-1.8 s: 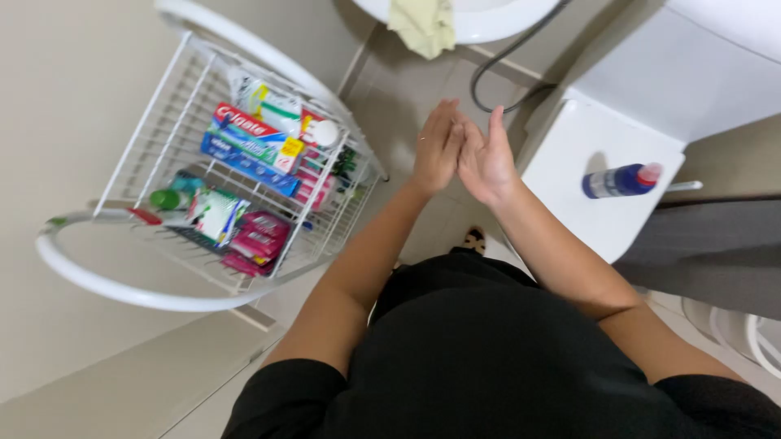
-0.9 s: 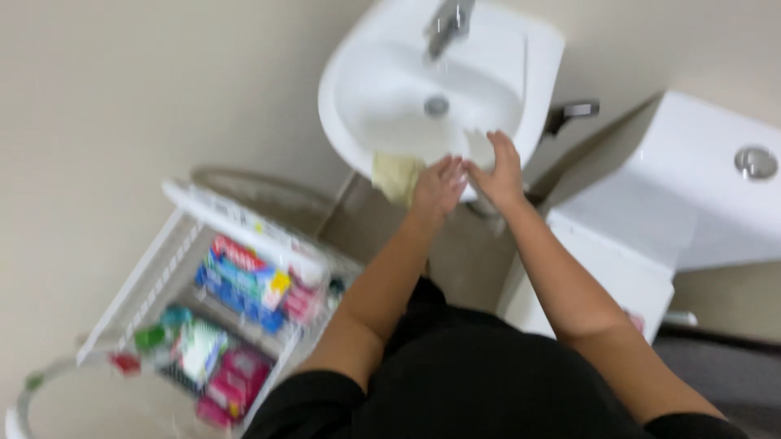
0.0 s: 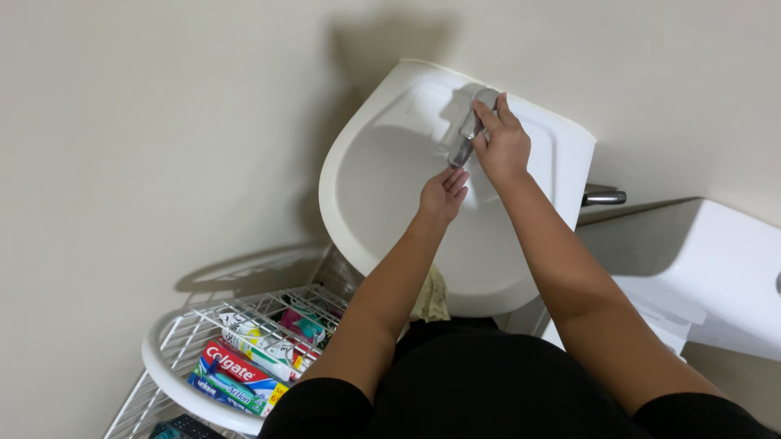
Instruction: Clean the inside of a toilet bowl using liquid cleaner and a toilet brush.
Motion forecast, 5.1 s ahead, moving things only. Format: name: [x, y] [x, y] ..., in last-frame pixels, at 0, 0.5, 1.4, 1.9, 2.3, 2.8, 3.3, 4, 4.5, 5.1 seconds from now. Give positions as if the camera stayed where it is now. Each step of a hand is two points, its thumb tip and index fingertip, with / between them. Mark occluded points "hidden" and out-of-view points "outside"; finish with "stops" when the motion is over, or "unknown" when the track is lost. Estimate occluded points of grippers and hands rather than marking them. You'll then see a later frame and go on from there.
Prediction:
left hand: [446, 171]/[452, 167] [436, 174]/[442, 168] [423, 165]/[436, 174] [438, 177]/[449, 179] [436, 185]/[444, 184] [440, 183]/[447, 177] [429, 169]/[440, 166] [428, 171]/[436, 174] [426, 157]/[440, 168] [422, 172]/[451, 178]
right hand: [476, 124]/[475, 101] [443, 190]/[440, 184] [437, 190]/[436, 194] [447, 182]/[451, 180] [457, 142]/[458, 130] [456, 148]/[458, 136] [465, 164]/[456, 166] [427, 173]/[445, 168] [423, 193]/[431, 195] [419, 187]/[432, 166]

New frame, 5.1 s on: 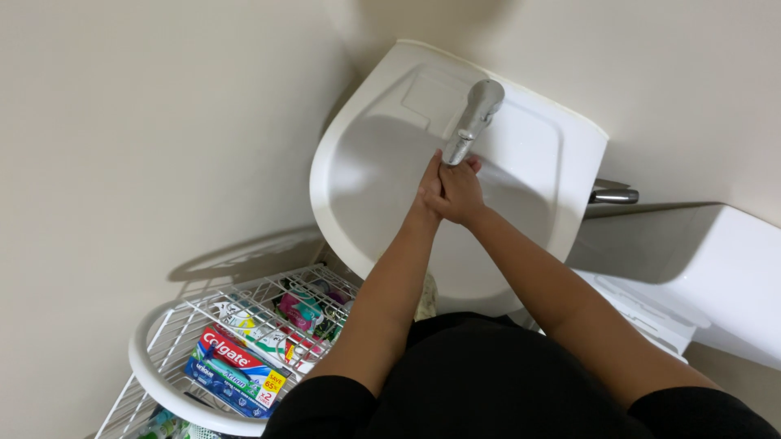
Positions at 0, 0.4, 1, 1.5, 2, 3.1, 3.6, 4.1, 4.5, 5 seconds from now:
left hand: [434, 148]/[465, 156] [442, 166]/[448, 171] [450, 167]/[448, 165] [447, 165]/[452, 161] [452, 154]/[455, 160] [429, 162]/[435, 158] [485, 199]/[483, 187] [601, 333]/[601, 348] outside outside/[608, 428]
right hand: [429, 169]/[444, 145] [432, 158]/[438, 151] [449, 165]/[441, 166] [445, 151]/[436, 160] [436, 178]/[447, 186] [460, 174]/[496, 138] [490, 234]/[482, 214] outside/[617, 381] outside outside

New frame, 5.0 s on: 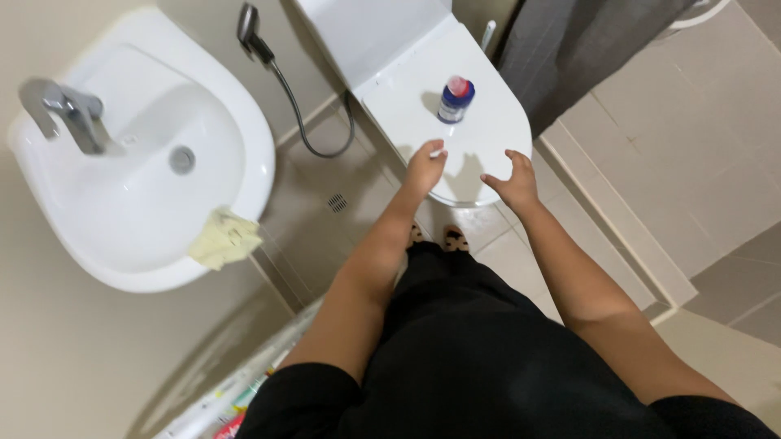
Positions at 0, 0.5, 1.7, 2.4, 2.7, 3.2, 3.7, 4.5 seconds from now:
blue toilet cleaner bottle: [455, 101] [455, 101] [475, 135] [485, 139] [492, 128] [539, 93] [465, 53] [435, 43]
clear plastic bottle cap: [458, 87] [458, 87] [484, 111] [496, 111] [518, 97] [558, 42] outside outside
white toilet lid: [447, 116] [447, 116] [417, 131] [423, 125] [426, 126] [424, 88] [388, 6] [390, 28]
left hand: [446, 153]/[441, 145] [415, 167]/[411, 163] [427, 187]/[423, 199] [426, 182]/[423, 189] [428, 186]/[424, 192] [400, 126]/[373, 137] [354, 34]/[325, 18] [363, 8]/outside
right hand: [482, 176]/[507, 154] [446, 149]/[476, 110] [463, 126]/[481, 107] [471, 130]/[493, 111] [484, 122]/[512, 95] [522, 91]/[562, 50] [445, 44]/[467, 7] [405, 30]/outside

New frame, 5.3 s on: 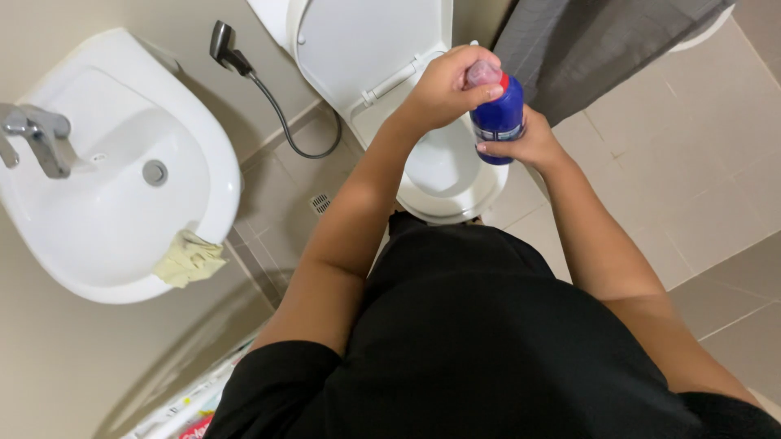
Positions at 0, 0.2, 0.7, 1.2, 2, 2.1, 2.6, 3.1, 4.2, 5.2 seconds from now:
blue toilet cleaner bottle: [498, 118] [517, 134] [533, 153] [506, 187] [429, 249] [431, 249] [471, 235] [501, 213] [506, 179] [512, 155]
clear plastic bottle cap: [483, 76] [486, 102] [496, 125] [462, 153] [383, 243] [384, 245] [391, 230] [417, 214] [438, 186] [438, 186]
left hand: [493, 94]/[496, 72] [500, 109]/[495, 107] [497, 142]/[503, 106] [473, 150]/[472, 139] [394, 233]/[395, 230] [394, 234]/[398, 234] [400, 233]/[396, 217] [428, 214]/[415, 203] [450, 186]/[435, 176] [452, 187]/[437, 177]
right hand: [485, 152]/[492, 114] [512, 166]/[520, 132] [531, 184]/[538, 149] [504, 216]/[512, 182] [439, 278]/[439, 244] [442, 276]/[441, 244] [475, 261]/[481, 228] [495, 233]/[511, 205] [506, 192]/[510, 174] [500, 164]/[517, 149]

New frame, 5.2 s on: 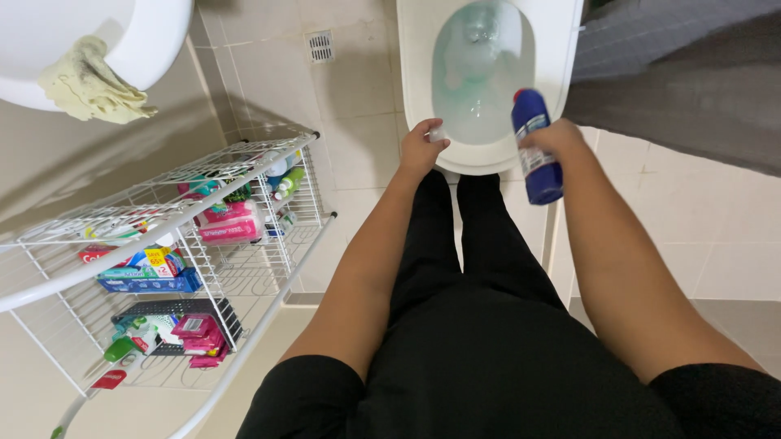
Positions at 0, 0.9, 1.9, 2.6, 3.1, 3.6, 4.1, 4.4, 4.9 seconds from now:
blue toilet cleaner bottle: [536, 145] [537, 161] [512, 130] [491, 103] [513, 136] [446, 223] [392, 252] [382, 278] [393, 280]
clear plastic bottle cap: [434, 134] [443, 134] [443, 98] [407, 107] [445, 220] [362, 286] [341, 300] [346, 336] [362, 324]
left hand: [449, 144]/[440, 122] [458, 141]/[445, 126] [457, 92]/[460, 77] [427, 79]/[412, 95] [487, 241]/[486, 217] [384, 300]/[366, 274] [332, 298]/[339, 292] [341, 335]/[349, 334] [368, 326]/[367, 319]
right hand: [515, 150]/[546, 139] [511, 168]/[531, 158] [493, 175]/[529, 123] [504, 145]/[516, 80] [518, 186]/[523, 124] [462, 260]/[441, 213] [419, 275]/[389, 243] [410, 295]/[379, 270] [418, 284]/[384, 273]

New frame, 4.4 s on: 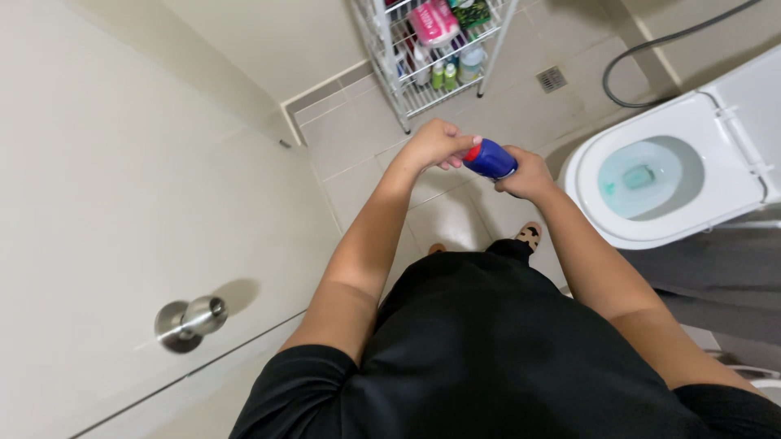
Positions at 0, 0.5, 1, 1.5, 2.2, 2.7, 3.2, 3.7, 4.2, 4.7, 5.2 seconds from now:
blue toilet cleaner bottle: [492, 160] [476, 175] [467, 178] [460, 176] [445, 187] [414, 188] [401, 164] [397, 149] [384, 146] stops
clear plastic bottle cap: [461, 150] [454, 157] [457, 156] [456, 155] [431, 193] [403, 200] [398, 162] [397, 141] [384, 139] stops
left hand: [473, 141]/[463, 152] [457, 169]/[453, 168] [463, 173]/[453, 174] [457, 177]/[447, 167] [433, 193]/[423, 197] [409, 203]/[404, 207] [402, 175]/[396, 178] [395, 152]/[393, 152] [386, 149]/[387, 149] [442, 182]/[437, 180] [560, 249]/[556, 246]
right hand: [496, 188]/[496, 154] [490, 195]/[477, 165] [470, 194]/[470, 161] [458, 192]/[454, 165] [450, 203]/[446, 176] [416, 213]/[415, 185] [405, 183]/[405, 160] [395, 158]/[396, 143] [396, 159]/[394, 146] [446, 188]/[449, 174] [568, 262]/[579, 255]

